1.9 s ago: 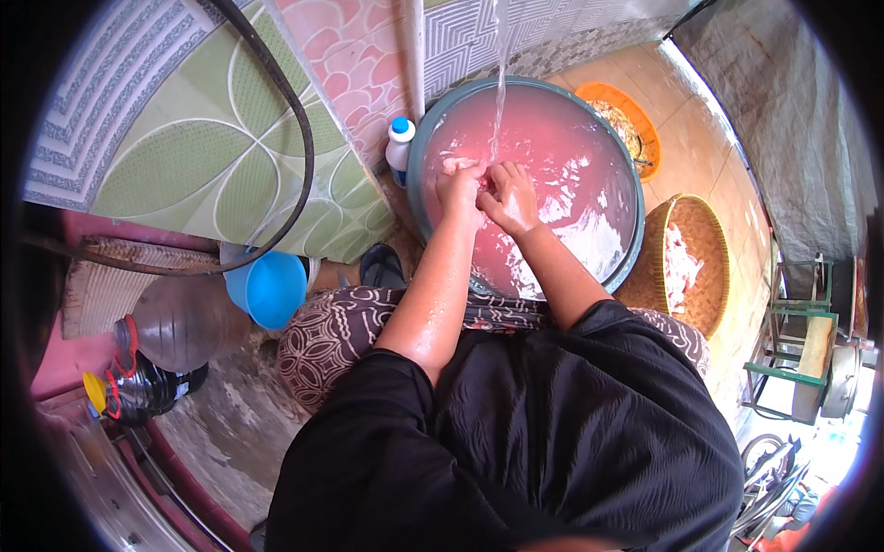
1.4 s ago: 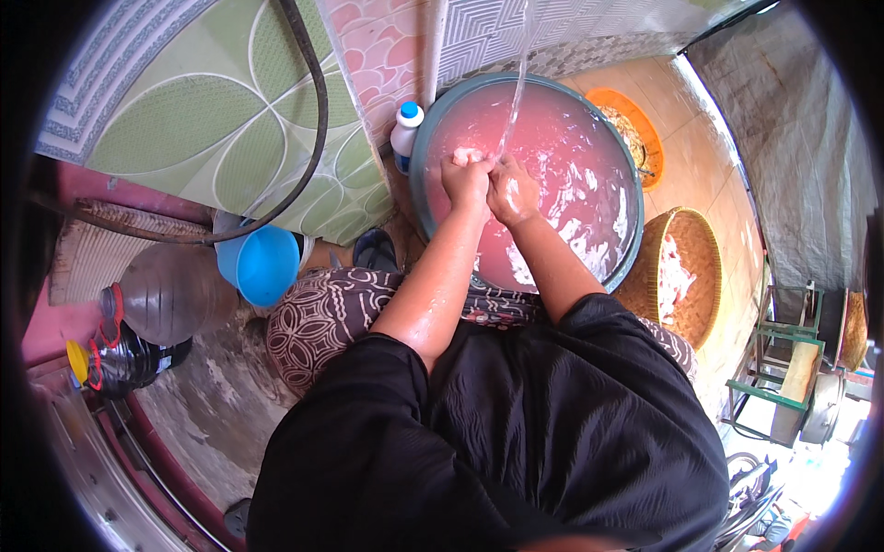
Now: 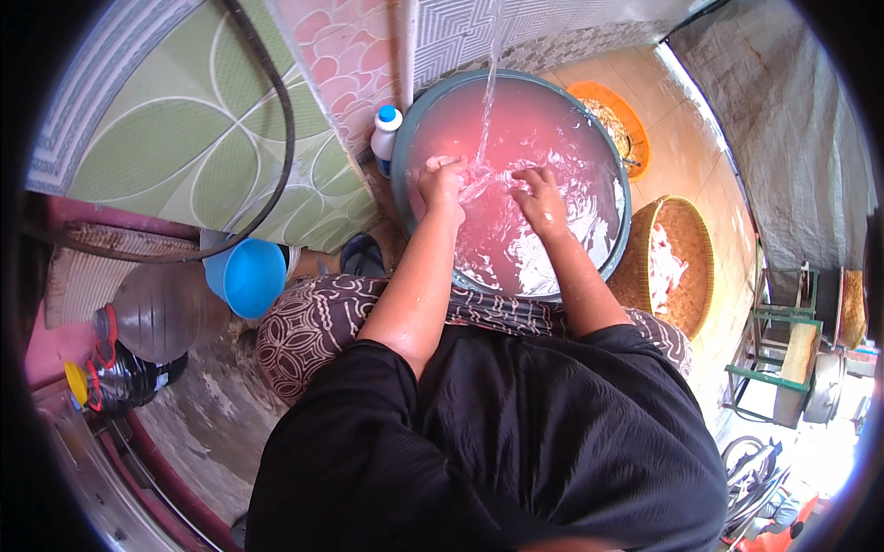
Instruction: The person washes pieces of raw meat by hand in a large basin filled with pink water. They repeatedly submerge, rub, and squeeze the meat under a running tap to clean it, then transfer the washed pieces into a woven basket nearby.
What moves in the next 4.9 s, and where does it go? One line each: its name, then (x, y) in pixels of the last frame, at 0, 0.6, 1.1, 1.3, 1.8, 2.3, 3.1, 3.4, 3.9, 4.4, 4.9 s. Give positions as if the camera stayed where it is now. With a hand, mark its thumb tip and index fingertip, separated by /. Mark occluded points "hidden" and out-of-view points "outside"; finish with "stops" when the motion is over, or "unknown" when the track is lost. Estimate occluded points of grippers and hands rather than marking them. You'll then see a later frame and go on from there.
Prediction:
raw pink chicken piece: (459, 174) (467, 175) (477, 194) (483, 185) (465, 181) (464, 173) (457, 167) (464, 176) (456, 160) (463, 170) (466, 169)
left hand: (464, 159)/(455, 159) (475, 165)/(465, 161) (477, 177)/(472, 176) (473, 167)/(470, 171) (469, 169)/(455, 169) (470, 158)/(447, 153) (462, 151)/(445, 160) (460, 152)/(444, 159) (469, 156)/(445, 150) stops
right hand: (514, 191)/(517, 176) (477, 184)/(473, 181) (520, 155)/(518, 151) (501, 174)/(499, 168) (480, 197)/(473, 196) (501, 178)/(502, 177) (469, 167)/(470, 171) (480, 164)/(475, 168) (473, 174)/(464, 167) (482, 172)/(469, 167) (486, 182)/(476, 171)

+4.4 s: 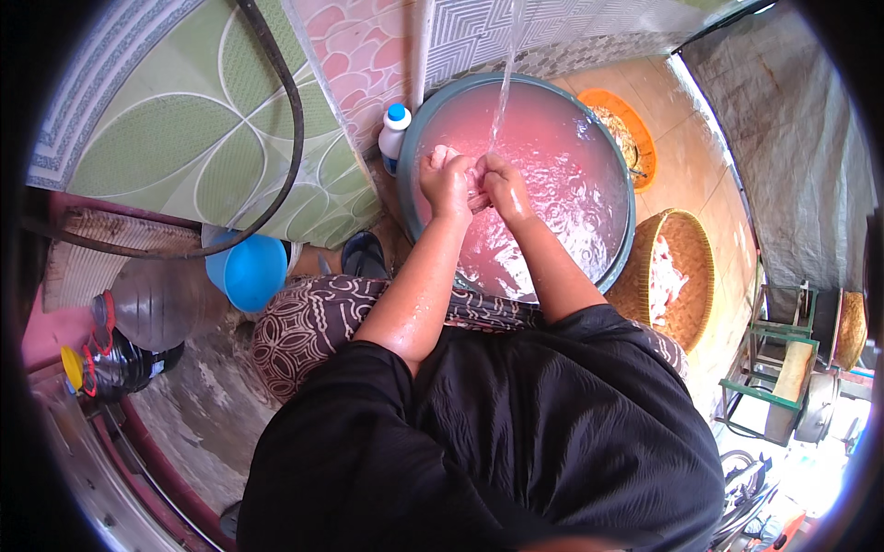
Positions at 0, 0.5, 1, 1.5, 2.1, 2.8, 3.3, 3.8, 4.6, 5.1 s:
left hand: (470, 160)/(450, 154) (473, 158)/(450, 150) (467, 152)/(444, 150) (458, 144)/(434, 163) (452, 144)/(436, 160) (456, 143)/(445, 152) (454, 142)/(444, 151) (448, 134)/(441, 146) (468, 139)/(450, 147) (474, 143)/(460, 152)
right hand: (489, 177)/(476, 172) (492, 188)/(482, 176) (480, 186)/(477, 176) (467, 185)/(464, 174) (472, 201)/(469, 195) (473, 187)/(474, 165) (471, 182)/(465, 172) (484, 181)/(481, 181) (474, 178)/(471, 164) (481, 171)/(478, 170)

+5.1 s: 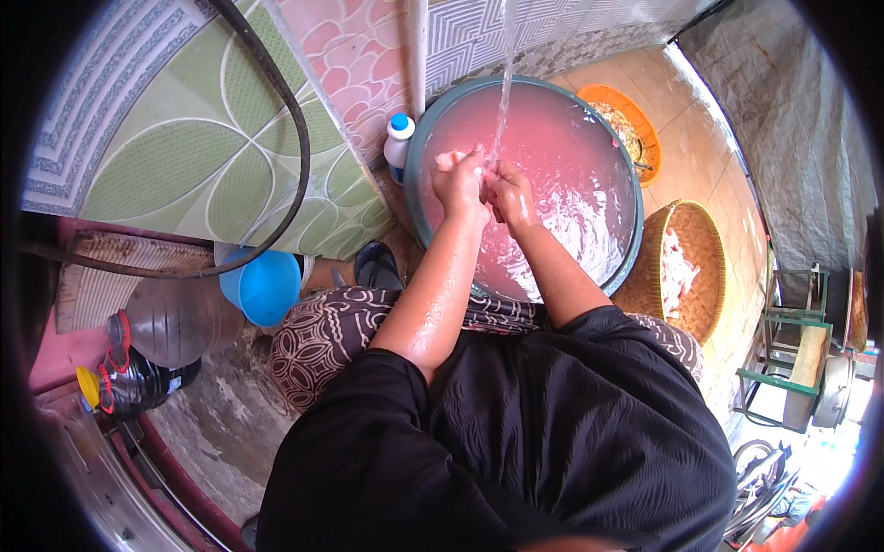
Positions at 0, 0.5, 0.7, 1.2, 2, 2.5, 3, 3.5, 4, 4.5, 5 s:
left hand: (477, 148)/(464, 157) (472, 149)/(458, 160) (473, 150)/(458, 162) (448, 144)/(443, 155) (477, 153)/(463, 161) (478, 156)/(465, 161) (493, 163)/(479, 167) (459, 155)/(449, 160) (466, 156)/(453, 162) (465, 155)/(454, 162) (450, 144)/(443, 155)
right hand: (486, 175)/(483, 174) (481, 182)/(478, 189) (481, 188)/(481, 194) (481, 218)/(477, 221) (485, 186)/(490, 175) (484, 191)/(486, 192) (492, 212)/(485, 210) (527, 196)/(524, 183) (474, 193)/(478, 183) (483, 190)/(479, 189) (495, 194)/(495, 191)

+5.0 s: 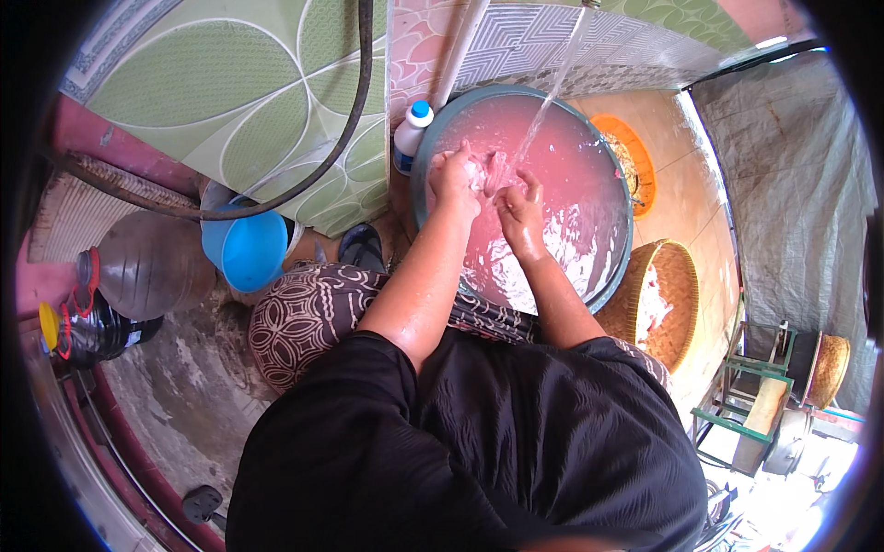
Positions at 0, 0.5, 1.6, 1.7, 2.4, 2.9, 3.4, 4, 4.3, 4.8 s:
raw pink chicken piece: (485, 172) (487, 179) (473, 178) (473, 178) (478, 189) (500, 191) (513, 197) (512, 196) (513, 199) (519, 204)
left hand: (466, 142)/(456, 150) (486, 161)/(472, 159) (475, 177)/(464, 176) (477, 177)/(466, 176) (476, 170)/(468, 167) (495, 193)/(484, 175) (500, 199)/(498, 191) (506, 200)/(504, 195) (509, 201)/(507, 200) (519, 211)/(519, 210)
right hand: (500, 199)/(501, 196) (491, 193)/(495, 174) (486, 182)/(489, 186) (488, 181)/(491, 186) (526, 217)/(525, 206) (515, 194)/(508, 179) (522, 194)/(517, 183) (521, 191)/(520, 181) stops

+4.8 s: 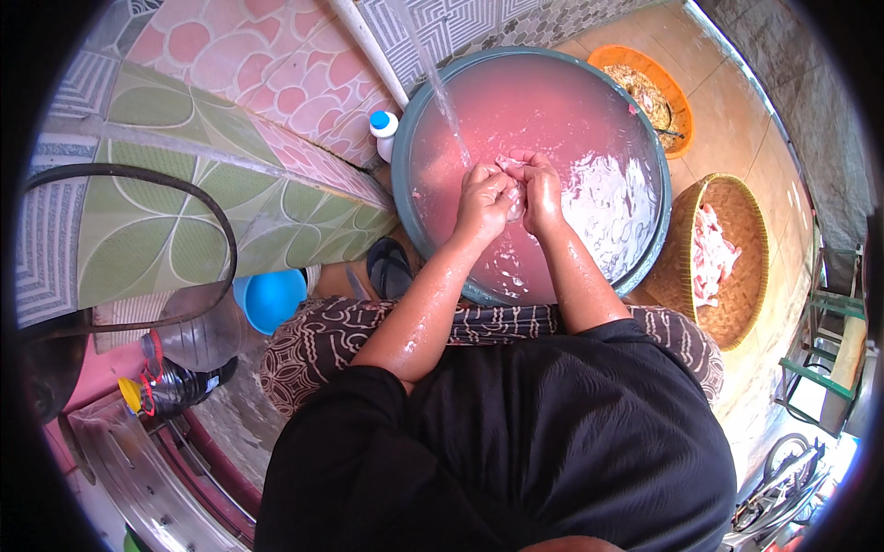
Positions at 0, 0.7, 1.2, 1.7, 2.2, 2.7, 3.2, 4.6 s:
raw pink chicken piece: (511, 185) (508, 173) (505, 181) (499, 195) (483, 199) (469, 198) (471, 202) (459, 188)
left hand: (513, 192)/(512, 192) (481, 170)/(484, 167) (484, 185)/(483, 175) (488, 179)/(495, 174) (470, 170)/(474, 166) (457, 170)/(458, 163) (460, 169)/(465, 169) (446, 160)/(453, 157)
right hand: (517, 167)/(515, 156) (525, 158)/(520, 148) (519, 161)/(513, 153) (514, 175)/(500, 165) (485, 178)/(471, 164) (480, 188)/(472, 178) (485, 189)/(476, 182) (484, 185)/(476, 169)

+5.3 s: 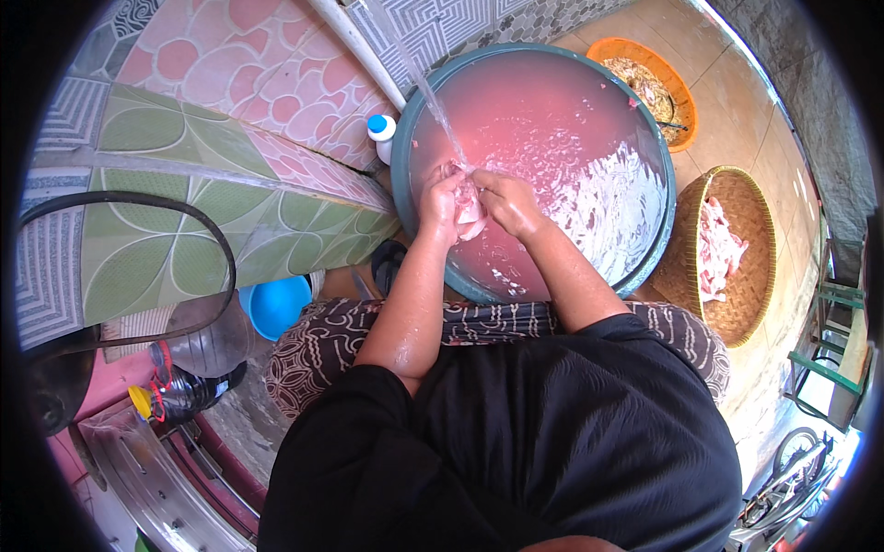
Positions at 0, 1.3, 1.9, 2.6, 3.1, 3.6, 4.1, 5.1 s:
raw pink chicken piece: (466, 201) (474, 207) (464, 197) (469, 206) (462, 197) (485, 194) (488, 198) (449, 196)
left hand: (461, 171)/(461, 165) (474, 184)/(472, 173) (447, 175)/(447, 167) (465, 188)/(466, 182) (444, 178)/(451, 165) (490, 178)/(488, 163) (484, 175)/(490, 169) (422, 160)/(434, 162)
right hand: (483, 192)/(474, 187) (479, 185)/(470, 189) (522, 171)/(519, 172) (475, 187)/(468, 192) (486, 175)/(478, 185) (484, 178)/(473, 173) (530, 167)/(527, 176) (473, 197)/(464, 193)

